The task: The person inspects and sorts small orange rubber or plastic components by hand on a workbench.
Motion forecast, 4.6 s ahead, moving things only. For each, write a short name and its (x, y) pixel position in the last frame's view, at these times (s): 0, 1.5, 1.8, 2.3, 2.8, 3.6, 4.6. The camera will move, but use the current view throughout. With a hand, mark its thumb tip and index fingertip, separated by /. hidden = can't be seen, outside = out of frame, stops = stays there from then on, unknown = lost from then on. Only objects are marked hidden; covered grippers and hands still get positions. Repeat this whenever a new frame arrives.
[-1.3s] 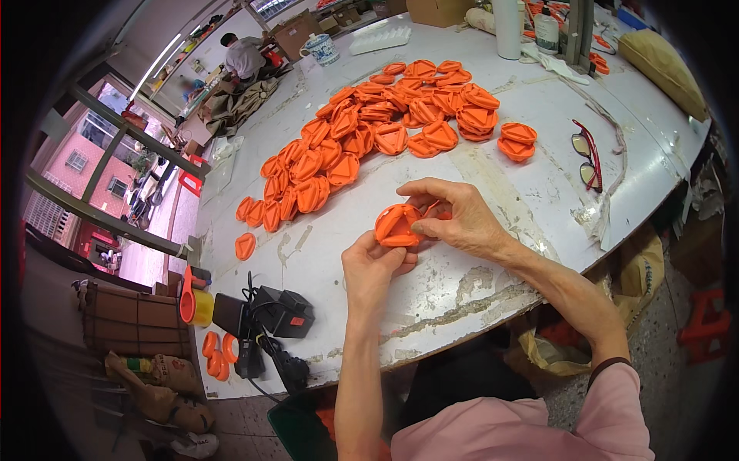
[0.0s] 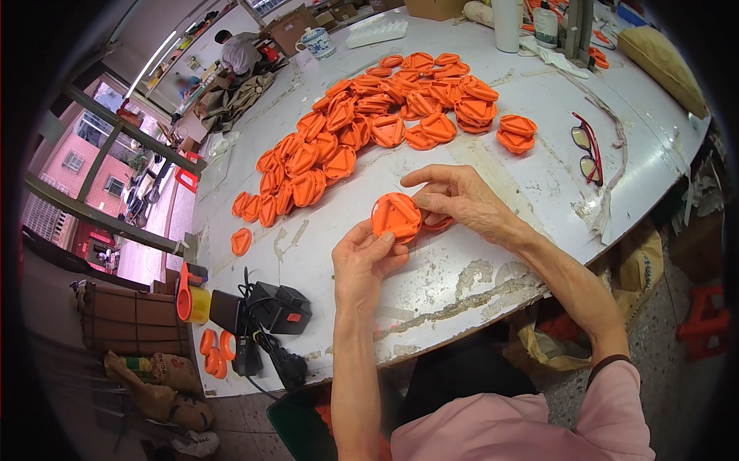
orange disc with triangular ridge: (396, 218) (403, 215) (399, 215) (434, 206) (579, 322) hidden hidden
orange disc with triangular ridge: (436, 221) (436, 221) (436, 221) (436, 221) (436, 221) (424, 212) (405, 219)
right hand: (420, 199)/(407, 187) (428, 203)/(409, 190) (425, 201)/(407, 191) (458, 197)/(443, 183) (592, 317)/(588, 310) (428, 237)/(408, 197) (425, 205)/(408, 209)

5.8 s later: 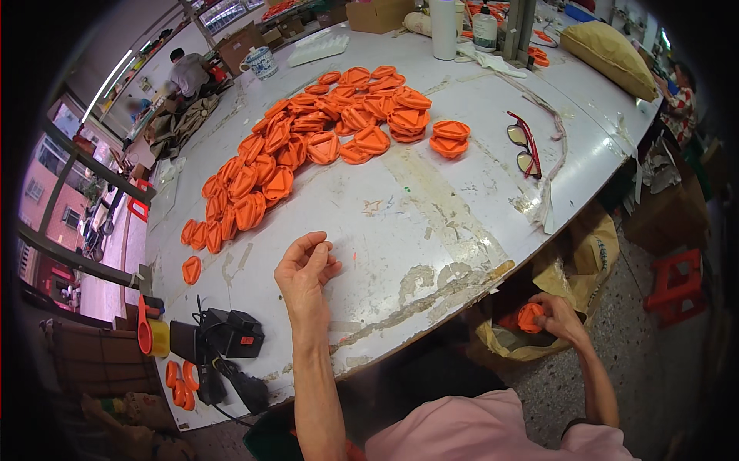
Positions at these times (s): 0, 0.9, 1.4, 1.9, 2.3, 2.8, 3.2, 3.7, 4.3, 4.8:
orange disc with triangular ridge: (451, 131) (368, 198) (343, 225) (350, 212) stops
orange disc with triangular ridge: (449, 146) (366, 215) (344, 244) (347, 250) (345, 255) (347, 262) (347, 264) (347, 263) (335, 252) (332, 246)
right hand: (535, 322)/(531, 303) (385, 222)/(372, 201) (367, 234)/(354, 220) (370, 204)/(363, 199) (373, 197)/(367, 195) (375, 206)/(365, 189) (374, 210)/(362, 191) (376, 202)/(367, 187) stops

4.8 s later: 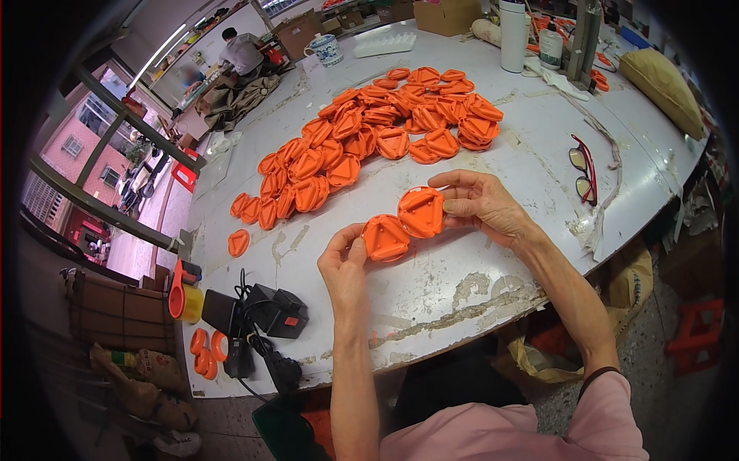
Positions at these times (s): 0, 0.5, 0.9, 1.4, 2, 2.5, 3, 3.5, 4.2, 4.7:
orange disc with triangular ridge: (421, 212) (566, 314) hidden hidden hidden hidden hidden hidden hidden hidden
orange disc with triangular ridge: (393, 239) (392, 233) (402, 232) (399, 235) (403, 238) (400, 240) (400, 242) (401, 238) (402, 248) (392, 404)
right hand: (443, 205)/(432, 185) (578, 311)/(576, 289) (559, 334)/(555, 322) (418, 248)/(400, 205) (422, 254)/(405, 217) (425, 254)/(408, 216) (424, 254)/(407, 217) (428, 245)/(411, 217) (433, 246)/(414, 222) (443, 220)/(433, 201)

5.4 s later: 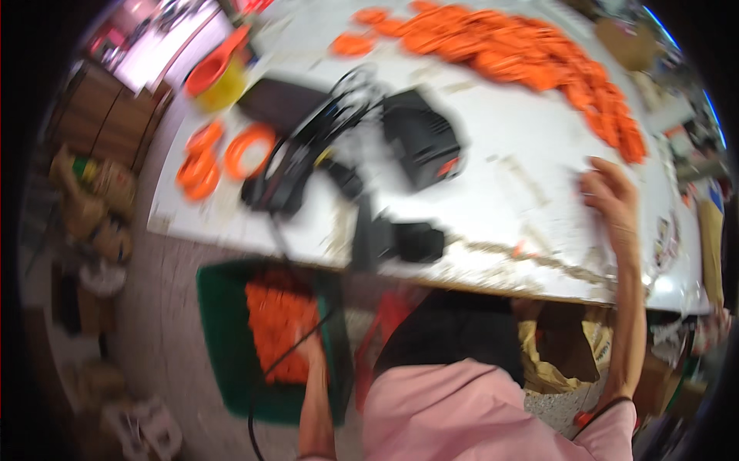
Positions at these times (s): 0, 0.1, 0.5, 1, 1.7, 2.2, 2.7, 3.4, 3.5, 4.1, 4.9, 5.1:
orange disc with triangular ridge: hidden hidden (495, 59) (530, 135) (531, 153) (534, 151) (530, 150) (531, 148) (531, 148) (532, 150) (514, 263) (437, 324)
orange disc with triangular ridge: hidden hidden hidden (526, 149) (548, 168) stops
left hand: (306, 333)/(303, 326) (317, 333)/(312, 324) (460, 339)/(469, 327) (523, 245)/(534, 222) (518, 166)/(500, 133) (525, 166)/(511, 143) (518, 157)/(510, 147) (515, 157)/(509, 146) (516, 157)/(509, 146) (516, 158)/(508, 145) (523, 273)/(510, 239) (440, 334)/(425, 301)
right hand: (590, 176)/(587, 158) (581, 161)/(579, 138) (515, 86)/(508, 50) (535, 165)/(542, 140) (558, 175)/(553, 141) (561, 167)/(554, 130) (561, 160)/(552, 128) (569, 157)/(549, 133) (569, 156)/(549, 133) (568, 169)/(547, 138) (552, 242)/(528, 208) (567, 198)/(551, 167)

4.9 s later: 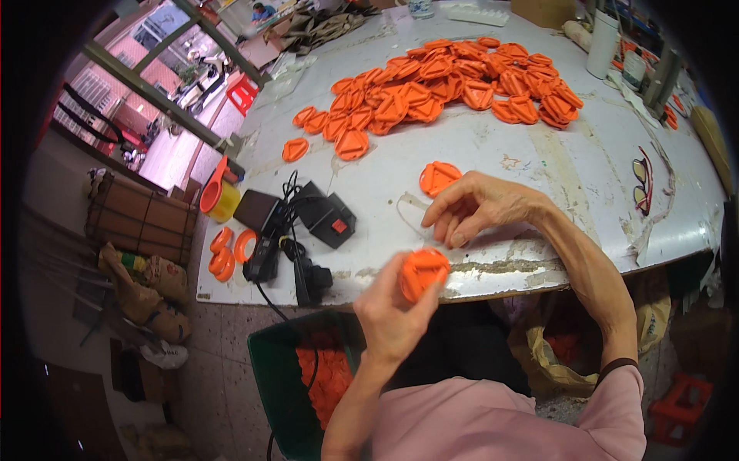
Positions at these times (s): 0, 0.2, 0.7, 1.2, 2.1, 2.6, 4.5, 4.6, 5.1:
orange disc with triangular ridge: (424, 275) (399, 339) (348, 392) hidden hidden hidden hidden hidden hidden
orange disc with triangular ridge: (440, 180) (440, 180) (440, 180) (437, 187) (431, 214) (426, 216) stops
left hand: (437, 281)/(413, 257) (403, 347)/(385, 322) (350, 393)/(342, 388) (361, 367)/(354, 353) (414, 228)/(403, 206) (409, 230)/(401, 210) (421, 237)/(400, 212) (424, 239)/(401, 213) (424, 240)/(412, 220)
right hand: (458, 247)/(431, 227) (468, 203)/(447, 183) (461, 170)/(457, 146) (439, 210)/(426, 165) (442, 241)/(416, 182) (454, 225)/(428, 188) (452, 208)/(431, 182) (453, 208)/(430, 184) (447, 211)/(428, 185)

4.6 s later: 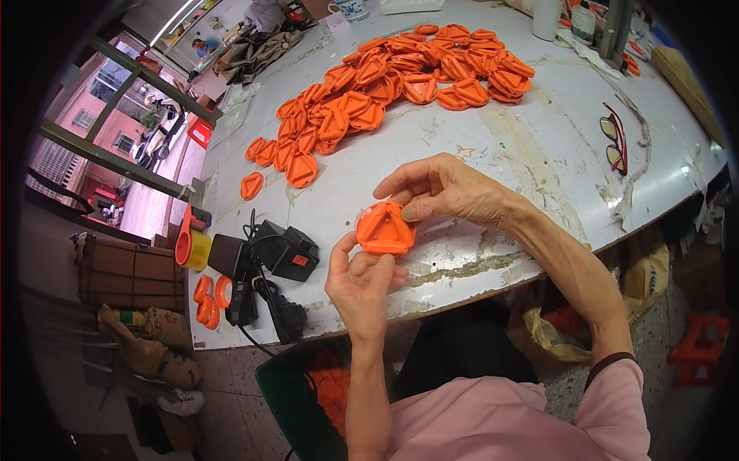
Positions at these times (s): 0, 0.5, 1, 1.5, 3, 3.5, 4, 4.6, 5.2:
orange disc with triangular ridge: (386, 229) (381, 230) (459, 216) (572, 315) hidden hidden hidden hidden hidden
orange disc with triangular ridge: hidden hidden hidden hidden (375, 170) (356, 218) (363, 221) (366, 223) (360, 227)
left hand: (389, 254)/(361, 231) (388, 255)/(374, 237) (384, 249)/(363, 227) (404, 247)/(391, 228) (394, 259)/(384, 241) (354, 232)/(339, 213) (362, 240)/(343, 219) (364, 243)/(348, 219) (355, 247)/(341, 223)
right hand: (408, 218)/(382, 197) (404, 222)/(381, 198) (486, 229)/(461, 199) (577, 314)/(579, 301) (376, 181)/(375, 166) (368, 242)/(340, 207) (394, 232)/(353, 204) (400, 218)/(361, 196) (391, 221)/(355, 202)

